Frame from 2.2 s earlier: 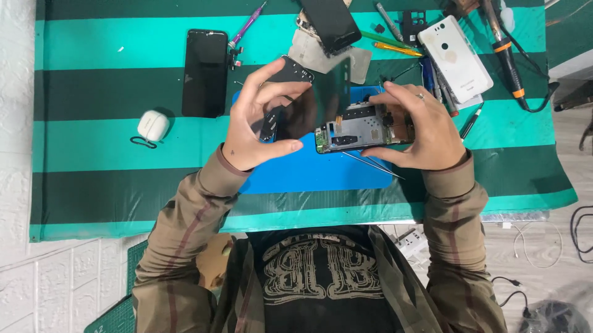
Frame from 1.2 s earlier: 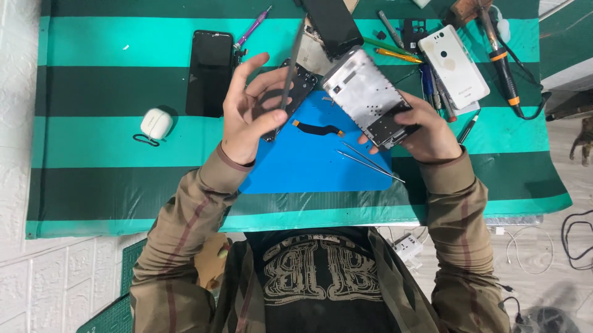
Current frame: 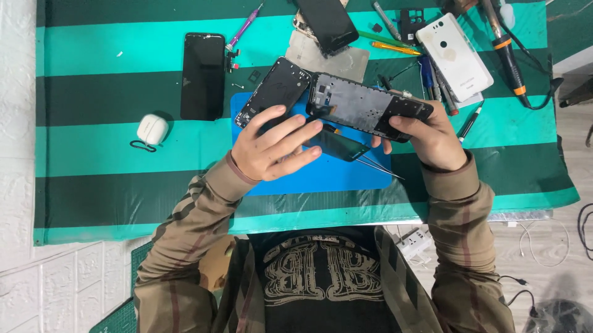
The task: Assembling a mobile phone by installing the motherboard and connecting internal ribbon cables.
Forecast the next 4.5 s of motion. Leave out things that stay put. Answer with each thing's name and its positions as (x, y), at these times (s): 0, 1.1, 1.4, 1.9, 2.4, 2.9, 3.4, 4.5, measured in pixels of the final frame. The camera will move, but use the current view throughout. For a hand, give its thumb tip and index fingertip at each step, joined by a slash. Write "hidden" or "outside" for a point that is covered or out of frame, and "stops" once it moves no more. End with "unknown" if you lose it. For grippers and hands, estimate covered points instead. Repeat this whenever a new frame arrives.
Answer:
black phone display panel: (326, 141) (316, 119) (317, 120) (315, 119) (317, 119) (326, 135) (334, 129) (325, 114)
phone frame with motherboard: (367, 107) (361, 104) (360, 105) (362, 104) (360, 107) (354, 111) (340, 112) (327, 117)
left hand: (296, 141)/(326, 152) (286, 129)/(317, 135) (287, 129)/(315, 132) (286, 130)/(317, 128) (286, 130)/(317, 128) (305, 137)/(325, 138) (311, 141)/(331, 129) (317, 153)/(306, 92)
right hand: (394, 121)/(375, 113) (387, 120)/(366, 109) (386, 121)/(365, 111) (390, 121)/(369, 110) (385, 124)/(364, 113) (376, 127)/(362, 126) (388, 104)/(342, 111) (413, 116)/(350, 113)

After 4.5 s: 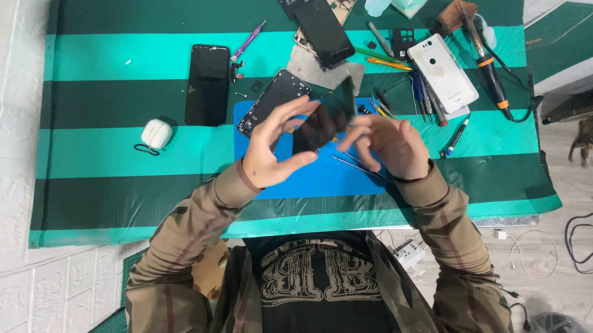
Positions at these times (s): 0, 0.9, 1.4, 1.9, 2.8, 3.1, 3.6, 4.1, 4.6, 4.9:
phone frame with motherboard: (327, 121) (316, 117) (330, 126) (332, 126) (328, 132) (328, 135) stops
left hand: (318, 155)/(308, 98) (296, 124)/(315, 116) (303, 134)/(318, 125) (320, 152)/(325, 126) (325, 151)/(322, 132) (326, 154)/(324, 136) stops
right hand: (406, 122)/(348, 120) (346, 132)/(343, 115) (352, 126)/(353, 114) (351, 126)/(356, 117) (347, 130)/(351, 121) (347, 131)/(351, 126) (348, 132)/(355, 130) stops

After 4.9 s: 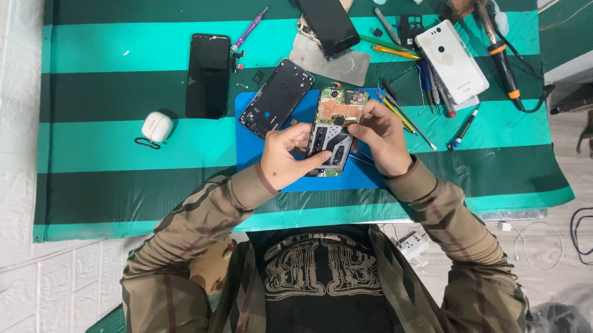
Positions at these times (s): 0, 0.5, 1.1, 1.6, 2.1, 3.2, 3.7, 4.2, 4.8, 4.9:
phone frame with motherboard: (335, 130) (338, 133) (338, 134) (340, 140) (339, 141) (340, 137) (336, 144) (338, 147) stops
left hand: (328, 150)/(328, 133) (331, 152)/(328, 137) (330, 152)/(329, 136) (330, 152)/(326, 144) (330, 153)/(324, 146) (333, 158)/(328, 145) (327, 149)/(311, 154) (327, 154)/(323, 152) (327, 155)/(326, 158) (325, 154)/(322, 157)
right hand: (348, 126)/(361, 126) (347, 127)/(356, 129) (350, 131)/(355, 128) (353, 135)/(358, 137) (351, 139)/(358, 139) (351, 131)/(363, 134) (347, 143)/(357, 142) (346, 150)/(351, 149) (346, 152)/(347, 147) (344, 152)/(347, 144)

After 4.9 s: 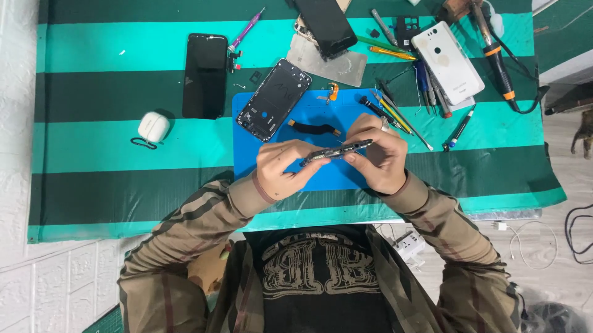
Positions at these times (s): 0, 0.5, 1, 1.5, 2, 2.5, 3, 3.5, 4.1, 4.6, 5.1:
phone frame with motherboard: (337, 152) (338, 153) (338, 160) (340, 171) (336, 151) (336, 147) (336, 144) (334, 141) stops
right hand: (342, 152)/(345, 145) (344, 151)/(345, 145) (342, 158)/(345, 153) (345, 166)/(343, 158) (346, 149)/(356, 132) (345, 148)/(352, 139) (346, 145)/(352, 139) (348, 138)/(352, 133) (345, 134)/(351, 128) (344, 131)/(353, 131) (339, 129)/(353, 128)

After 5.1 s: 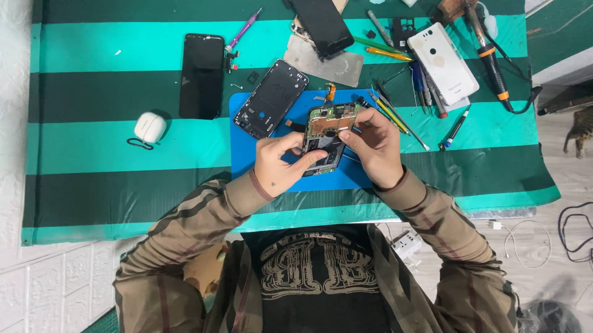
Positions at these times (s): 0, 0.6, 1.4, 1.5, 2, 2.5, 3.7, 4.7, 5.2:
phone frame with motherboard: (328, 138) (327, 137) (322, 139) (321, 139) (314, 145) (311, 153) (316, 167) (316, 174) (317, 177)
left hand: (323, 149)/(311, 149) (320, 146)/(310, 148) (315, 137)/(299, 150) (314, 139)/(304, 147) (318, 140)/(308, 134) (321, 149)/(300, 151) (317, 171)/(308, 162) (315, 179)/(311, 167) (317, 180)/(311, 169)
right hand: (336, 128)/(350, 128) (341, 132)/(351, 129) (328, 132)/(336, 123) (328, 132)/(336, 123) (324, 139)/(332, 128) (331, 155)/(338, 145) (323, 171)/(329, 161) (323, 177)/(330, 167) (321, 177)/(329, 170)

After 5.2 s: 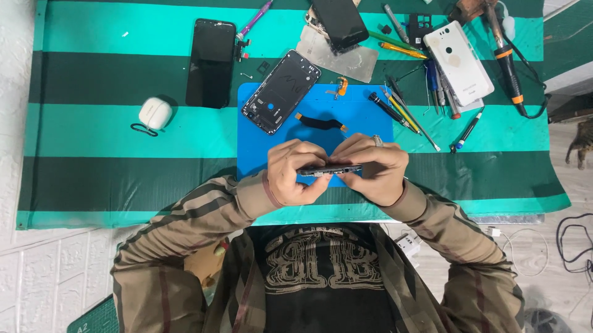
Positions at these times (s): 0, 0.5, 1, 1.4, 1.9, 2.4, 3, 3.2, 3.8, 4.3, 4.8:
phone frame with motherboard: (329, 171) (329, 155) (331, 143) (337, 144) (334, 142) (323, 125) (329, 127) (329, 127) (317, 115) (316, 114) (304, 102)
left hand: (330, 174)/(324, 162) (335, 159)/(326, 148) (313, 139)/(321, 120) (321, 143)/(332, 132) (319, 136)/(329, 123) (311, 115)/(310, 94) (335, 143)/(318, 91) (330, 142)/(313, 89) (325, 132)/(293, 77) (316, 119)/(289, 76) (296, 103)/(278, 74)
right hand: (332, 172)/(342, 164) (329, 159)/(342, 154) (345, 138)/(353, 130) (349, 140)/(365, 136) (346, 136)/(353, 129) (337, 140)/(343, 112) (340, 129)/(346, 119) (339, 129)/(345, 121) (330, 145)/(338, 116) (336, 138)/(338, 115) (326, 160)/(329, 136)

